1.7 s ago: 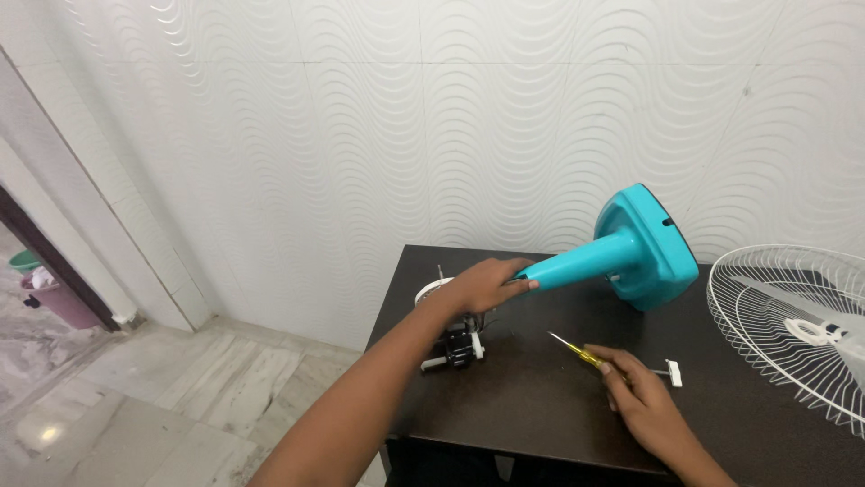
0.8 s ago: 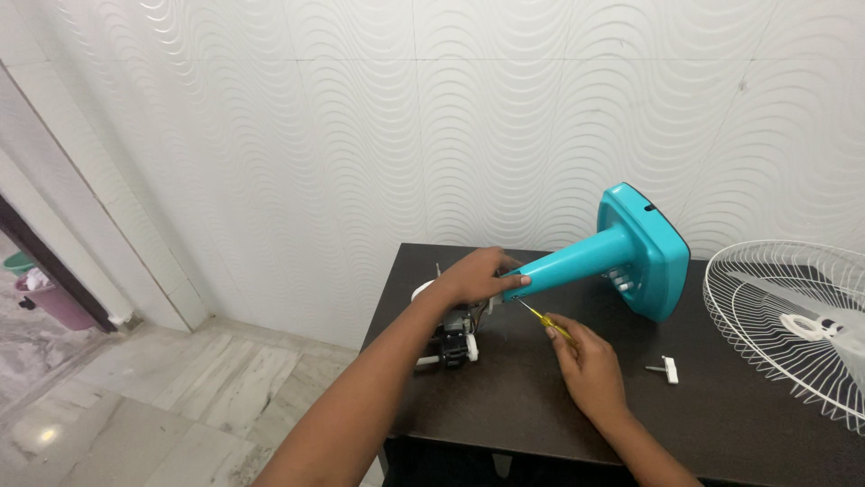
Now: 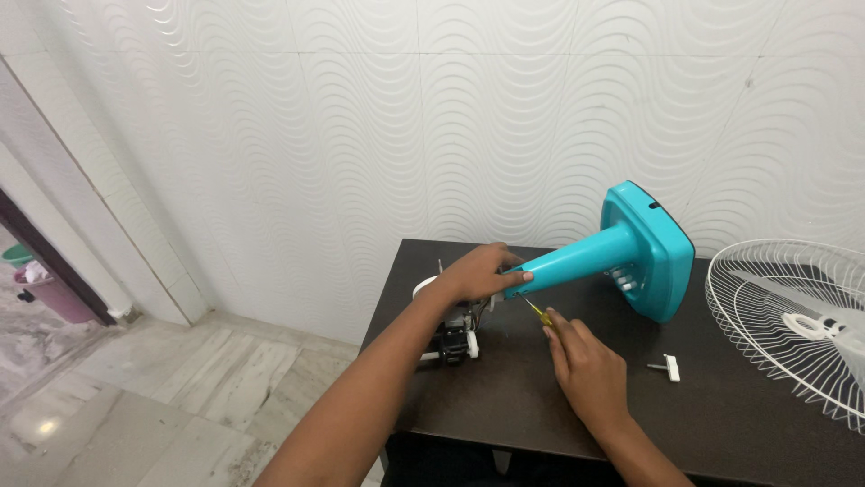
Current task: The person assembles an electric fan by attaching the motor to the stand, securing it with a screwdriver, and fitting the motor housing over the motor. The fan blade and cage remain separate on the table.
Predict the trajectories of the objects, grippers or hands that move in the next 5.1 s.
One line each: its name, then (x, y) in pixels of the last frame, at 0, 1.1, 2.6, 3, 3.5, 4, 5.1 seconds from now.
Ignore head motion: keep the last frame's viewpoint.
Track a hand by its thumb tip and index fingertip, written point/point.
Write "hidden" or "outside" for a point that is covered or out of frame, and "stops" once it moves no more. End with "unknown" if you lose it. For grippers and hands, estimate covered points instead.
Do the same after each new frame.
yellow screwdriver: (545, 318) (546, 330) (541, 317) (527, 308) (550, 312) (529, 307) (651, 336)
left hand: (531, 279)/(521, 268) (531, 286)/(526, 271) (527, 278)/(519, 268) (527, 281)/(520, 271) (527, 282)/(520, 270) (524, 278)/(516, 267) (529, 301)/(524, 280)
right hand: (547, 335)/(551, 312) (542, 327)/(542, 324) (529, 313)/(535, 310) (525, 323)/(528, 308) (532, 306)/(533, 300) (532, 318)/(540, 300) (639, 343)/(652, 356)

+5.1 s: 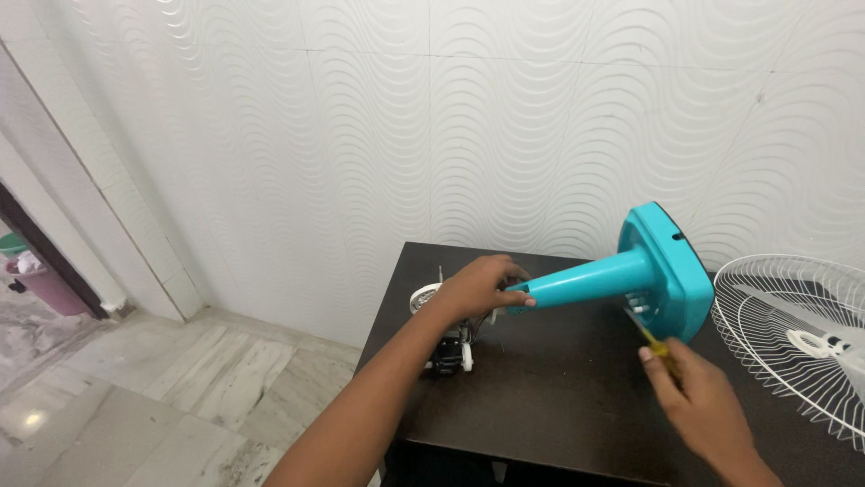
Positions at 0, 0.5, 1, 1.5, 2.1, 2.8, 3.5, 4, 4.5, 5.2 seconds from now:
teal fan stand with base: (635, 273) (649, 298) (637, 309) (635, 310) (655, 302) stops
fan motor with white vented plate: (449, 342) (444, 327) (453, 325) (455, 325) (458, 312) (475, 312) (477, 310) (467, 311) stops
yellow screwdriver: (657, 348) (758, 329) (738, 327) (722, 324) (720, 355) (718, 392) (718, 391) (722, 392) stops
left hand: (535, 308)/(530, 286) (533, 332)/(521, 292) (466, 310)/(435, 266) (471, 317)/(462, 296) (467, 315)/(450, 267) (495, 362)/(490, 295) (502, 359)/(491, 296) (506, 350)/(496, 292) (566, 367)/(576, 332) (564, 387)/(578, 364)
right hand: (645, 354)/(658, 368) (662, 350)/(740, 344) (637, 372)/(697, 355) (652, 347)/(708, 327) (736, 366)/(734, 383) (709, 396)/(730, 387) (706, 396)/(729, 391) (720, 386)/(740, 377) outside outside

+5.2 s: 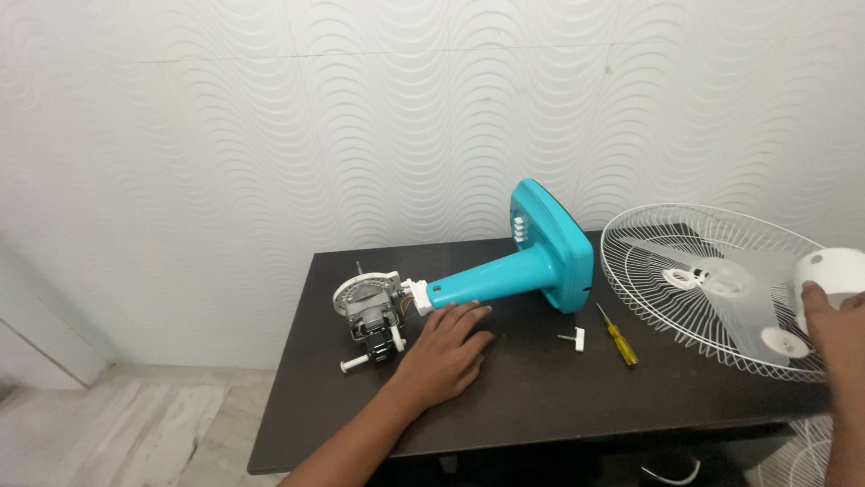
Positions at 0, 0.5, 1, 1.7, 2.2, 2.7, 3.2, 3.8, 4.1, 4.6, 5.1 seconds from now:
fan motor with white vented plate: (370, 313) (370, 313) (370, 313) (370, 313) (370, 313) (370, 313) (361, 304) (362, 313) (365, 311) (356, 302) (342, 274)
white motor housing: (830, 277) (813, 270) (800, 264) (436, 348) (289, 398) (286, 388) (297, 360) (248, 377) (257, 378) (267, 380) (262, 359)
left hand: (478, 363)/(487, 339) (480, 359)/(487, 340) (476, 362)/(484, 340) (495, 384)/(415, 288) (316, 413)/(273, 339) (301, 376)/(285, 340) (318, 413)/(268, 350) (261, 410)/(209, 381) (267, 414)/(221, 382) (271, 408)/(239, 383) (252, 389)/(232, 376)

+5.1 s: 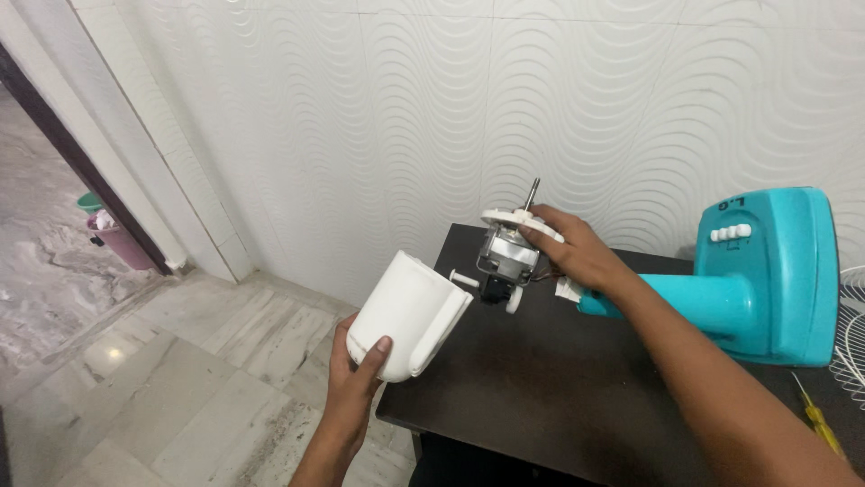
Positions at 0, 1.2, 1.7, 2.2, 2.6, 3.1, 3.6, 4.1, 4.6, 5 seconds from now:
teal fan stand with base: (727, 300) (748, 310) (754, 320) (757, 317) (769, 330) (778, 336) (797, 361) (801, 376) (785, 384) (779, 378)
fan motor with white vented plate: (511, 253) (533, 257) (516, 264) (523, 274) (521, 273) (527, 280) (549, 282) (589, 274) stops
white motor housing: (409, 315) (472, 315) (498, 314) (505, 318) (501, 322) (500, 322) (514, 311) (545, 299) (542, 293) (544, 288)
left hand: (387, 339)/(367, 319) (477, 365)/(440, 303) (521, 347)/(482, 269) (527, 346)/(483, 276) (527, 340)/(486, 275) (528, 341)/(489, 274) (553, 341)/(488, 248) (569, 338)/(532, 243) (557, 333)/(545, 262) (558, 324)/(549, 256)
right hand: (526, 231)/(526, 220) (540, 242)/(529, 209) (515, 292)/(512, 235) (542, 296)/(502, 248) (494, 299)/(497, 250) (499, 310)/(508, 255) (513, 306)/(520, 256) (556, 280)/(562, 251) (561, 279)/(569, 252) (563, 268)/(568, 251)

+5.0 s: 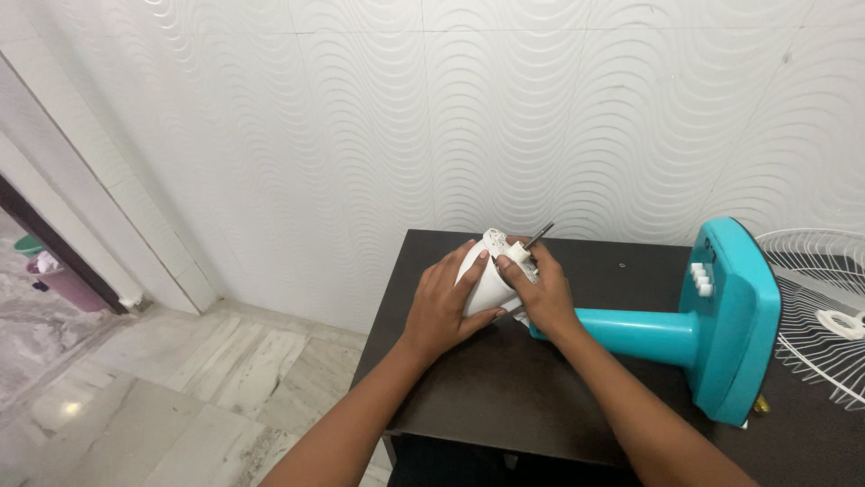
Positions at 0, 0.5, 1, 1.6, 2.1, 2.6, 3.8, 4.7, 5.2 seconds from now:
teal fan stand with base: (693, 335) (693, 338) (696, 342) (692, 336) (717, 347) (724, 344) (680, 303) stops
fan motor with white vented plate: (511, 260) (514, 259) (516, 251) (485, 249) (466, 249) (454, 245) (442, 239) (470, 254) (477, 268)
white motor housing: (487, 281) (487, 280) (491, 277) (464, 279) (452, 285) (450, 285) (445, 278) (461, 295) (464, 308)
left hand: (504, 313)/(486, 251) (505, 313)/(483, 252) (508, 305)/(496, 246) (486, 300)/(450, 234) (474, 298)/(437, 244) (466, 290)/(433, 251) (468, 283)/(419, 243) (483, 299)/(437, 227) (477, 303)/(451, 240)
right hand: (502, 260)/(508, 244) (504, 264)/(514, 246) (507, 252)/(517, 243) (485, 253)/(488, 236) (536, 348)/(556, 260) (568, 334)/(540, 259) (535, 332)/(522, 252) (483, 298)/(482, 250) (484, 317)/(456, 265)

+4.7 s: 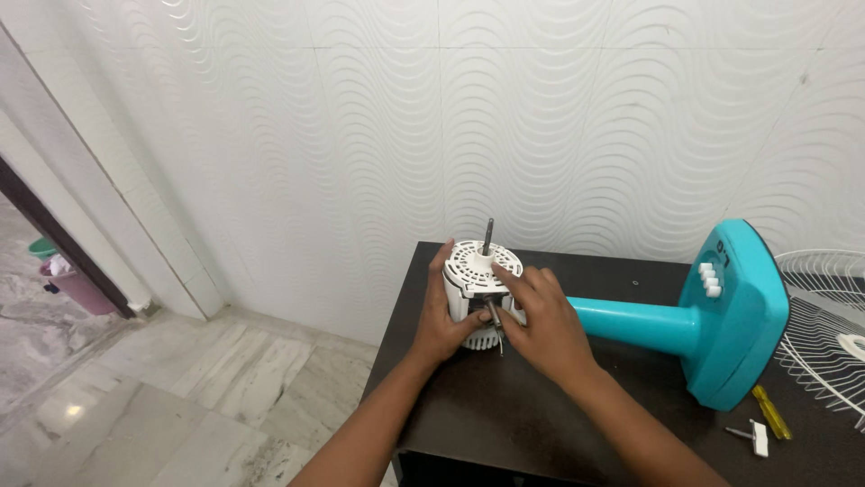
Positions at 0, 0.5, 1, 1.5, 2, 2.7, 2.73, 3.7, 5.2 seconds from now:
fan motor with white vented plate: (482, 268) (490, 283) (486, 280) (484, 278) (483, 275) (482, 274) (480, 274) (492, 277) (513, 288)
white motor housing: (473, 310) (477, 323) (484, 326) (483, 326) (488, 320) (480, 320) (478, 319) (491, 323) (497, 335)
left hand: (495, 314)/(450, 240) (491, 318)/(463, 253) (484, 309)/(449, 247) (481, 309)/(457, 248) (471, 290)/(452, 243) (402, 275)/(428, 232) (413, 278)/(430, 232) (473, 295)/(465, 251) (509, 339)/(493, 270)
right hand: (496, 314)/(495, 264) (496, 333)/(469, 279) (486, 332)/(467, 273) (487, 331)/(459, 269) (483, 344)/(466, 262) (465, 343)/(509, 278) (465, 343)/(509, 278) (476, 347)/(512, 282) (512, 325)/(550, 280)

